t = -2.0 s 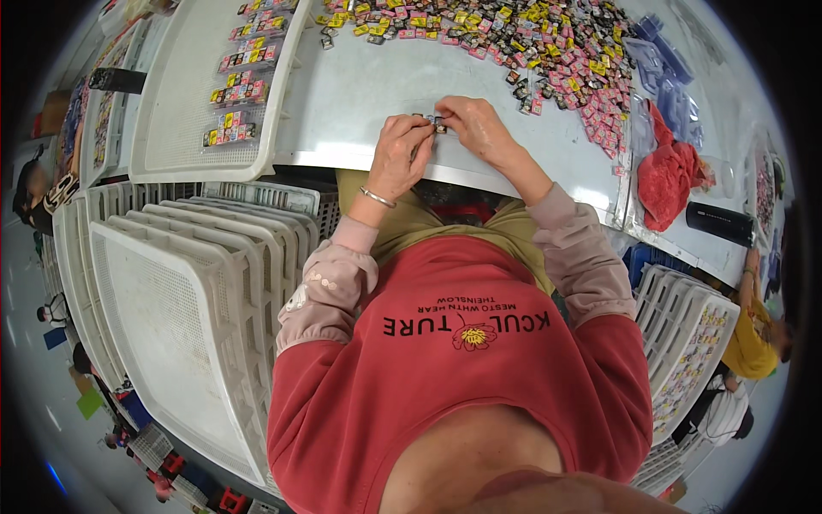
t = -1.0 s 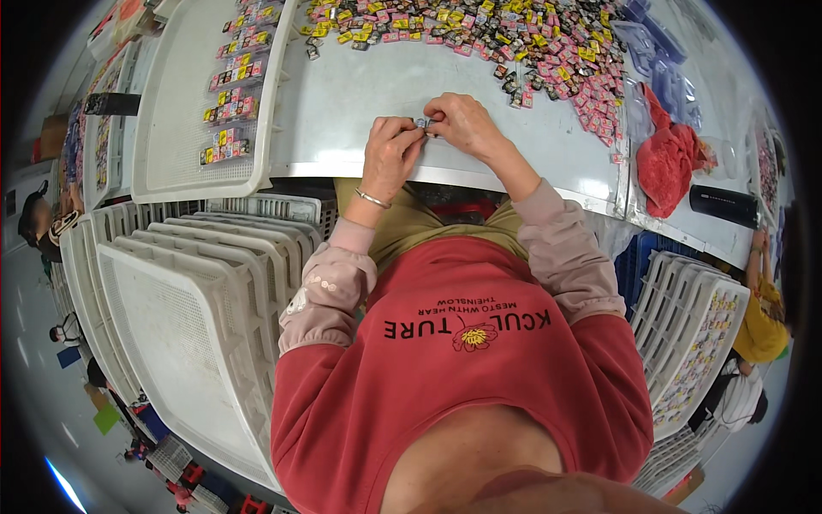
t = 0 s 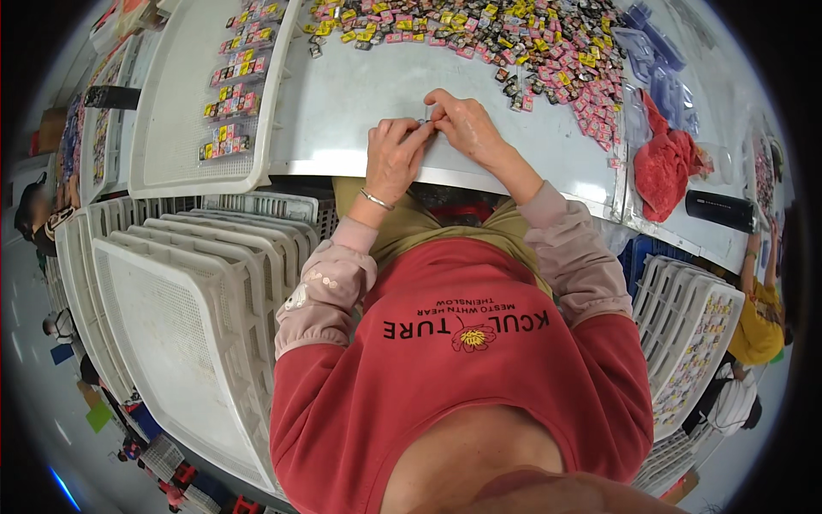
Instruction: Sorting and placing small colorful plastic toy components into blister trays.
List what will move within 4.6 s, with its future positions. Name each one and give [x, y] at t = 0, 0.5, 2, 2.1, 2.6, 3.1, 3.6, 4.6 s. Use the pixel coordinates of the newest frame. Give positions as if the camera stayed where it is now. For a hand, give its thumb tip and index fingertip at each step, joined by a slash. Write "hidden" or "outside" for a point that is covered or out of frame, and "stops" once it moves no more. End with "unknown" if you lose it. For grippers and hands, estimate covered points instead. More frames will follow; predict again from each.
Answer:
pink toy tile: hidden [463, 54] hidden [438, 133] [437, 131] hidden hidden [440, 133]
right hand: [435, 122]/[428, 104] [472, 59]/[467, 50] [443, 133]/[437, 123] [446, 133]/[441, 132] [438, 136]/[439, 126] [434, 135]/[435, 131] [438, 136]/[437, 118] [465, 32]/[474, 25]

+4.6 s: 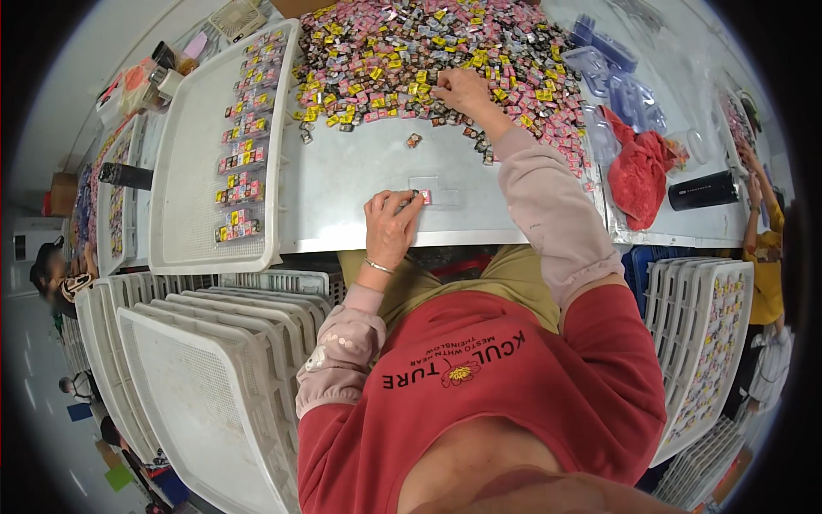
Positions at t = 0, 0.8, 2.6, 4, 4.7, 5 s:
pale blue toy tile: [437, 85] [436, 194] stops
yellow toy tile: hidden hidden hidden [523, 119] [522, 115] [494, 140]
left hand: [412, 213]/[421, 197] [416, 211]/[424, 196] [421, 206]/[429, 193] [450, 228]/[424, 191] [444, 223]/[427, 191] [444, 223]/[428, 192]
right hand: [435, 95]/[442, 86] [443, 178]/[439, 172] [440, 198]/[437, 192] [526, 121]/[526, 114] [519, 117]/[517, 105] [456, 182]/[446, 178]

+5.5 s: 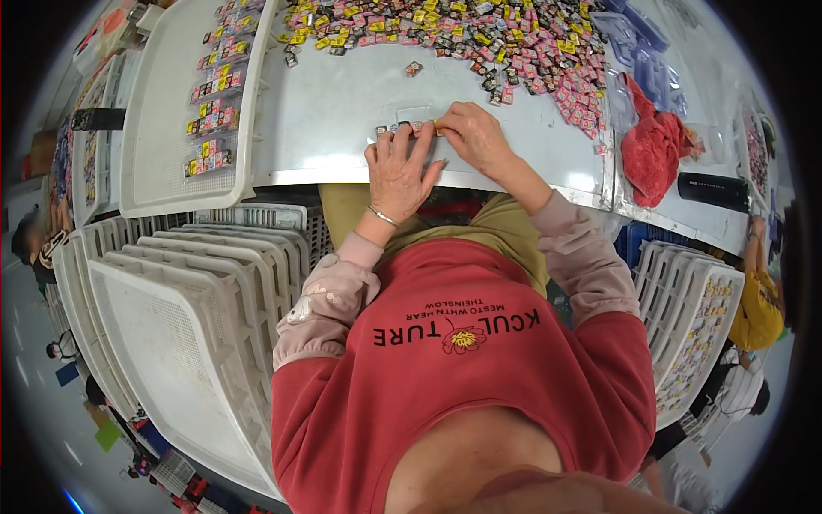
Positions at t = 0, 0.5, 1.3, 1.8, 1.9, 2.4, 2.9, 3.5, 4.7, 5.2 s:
pink toy tile: hidden hidden [512, 91] [521, 98] [522, 98] [526, 95] [478, 125] [467, 121] [451, 125] [453, 125]
left hand: [440, 162]/[427, 127] [435, 169]/[425, 131] [414, 139]/[417, 112] [410, 133]/[410, 116] [409, 134]/[410, 116] [414, 141]/[415, 120] [442, 156]/[450, 132] stops
right hand: [445, 131]/[440, 127] [446, 130]/[440, 121] [511, 100]/[512, 83] [520, 102]/[520, 89] [520, 103]/[521, 89] [524, 103]/[527, 89] [496, 107]/[496, 103] [468, 129]/[465, 111] [456, 128]/[454, 118] [453, 126]/[451, 115]

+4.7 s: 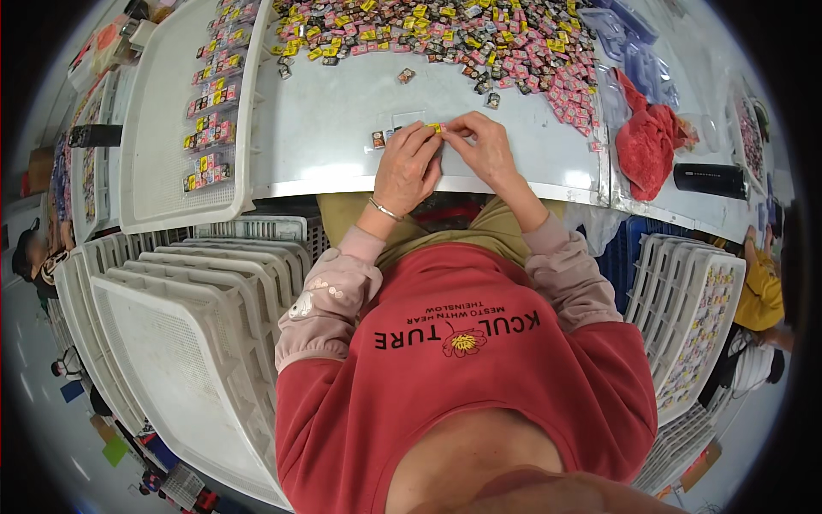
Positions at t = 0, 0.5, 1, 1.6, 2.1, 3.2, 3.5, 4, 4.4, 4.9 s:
black toy tile: [493, 100] [493, 100] [493, 100] [493, 100] [493, 100] [402, 118] [392, 117] stops
left hand: [434, 158]/[441, 136] [436, 158]/[440, 138] [432, 156]/[438, 138] [429, 153]/[434, 134] [432, 158]/[437, 137] [381, 156]/[377, 135] [390, 158]/[389, 138] [388, 157]/[388, 138] [393, 147]/[388, 120] [405, 147]/[398, 117]
right hand: [451, 132]/[449, 123] [448, 130]/[445, 120] [446, 129]/[445, 123] [446, 143]/[440, 130] [503, 106]/[502, 94] [403, 129]/[402, 113] [405, 126]/[400, 123] [404, 127]/[395, 122] [430, 93]/[421, 85] [498, 19]/[492, 8]

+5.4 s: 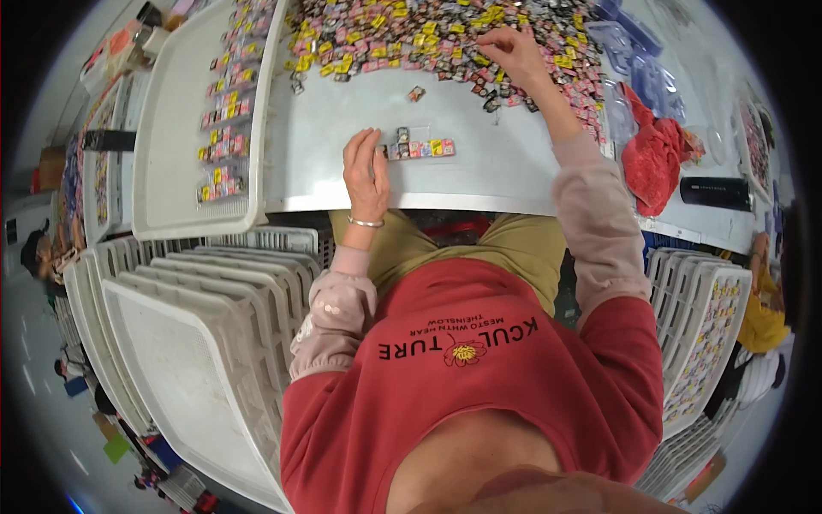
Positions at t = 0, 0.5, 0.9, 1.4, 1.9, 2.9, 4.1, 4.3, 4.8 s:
pale blue toy tile: [478, 46] [413, 129] [411, 136] [412, 135] [416, 128] [418, 136] stops
left hand: [380, 152]/[378, 133] [415, 166]/[415, 149] [415, 166]/[414, 150] [415, 165]/[414, 150] [401, 143]/[395, 130] [408, 132]/[424, 134] [416, 168]/[409, 145] [418, 168]/[413, 143] [419, 169]/[418, 141]
right hand: [483, 48]/[479, 42] [423, 128]/[418, 122] [429, 130]/[424, 126] [424, 139]/[418, 128] [427, 124]/[425, 115] [426, 120]/[422, 119] [421, 130]/[417, 124] [429, 131]/[420, 127] [458, 114]/[445, 101]

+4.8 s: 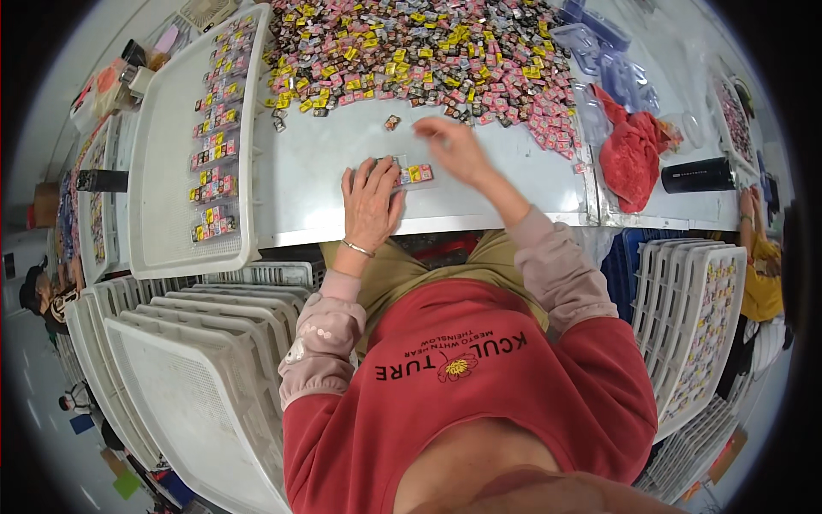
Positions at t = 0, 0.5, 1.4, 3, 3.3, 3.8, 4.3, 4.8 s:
clear plastic blister tray: [397, 172] [394, 173] [401, 172] [400, 173] [399, 174] [396, 167] [358, 173] [229, 194]
pink toy tile: hidden [451, 93] [406, 158] [396, 157] [396, 157] [396, 157] [396, 157] hidden
left hand: [400, 194]/[396, 167] [373, 184]/[361, 157] [403, 191]/[397, 163] [396, 191]/[378, 141] [372, 185]/[346, 151] [354, 172]/[349, 178] [328, 185]/[336, 176] [199, 254]/[204, 241]
right hand: [432, 136]/[419, 124] [456, 90]/[452, 82] [405, 154]/[409, 149] [422, 186]/[396, 134] [428, 167]/[418, 129] [428, 155]/[435, 157] [393, 160]/[388, 160] [246, 174]/[248, 174]

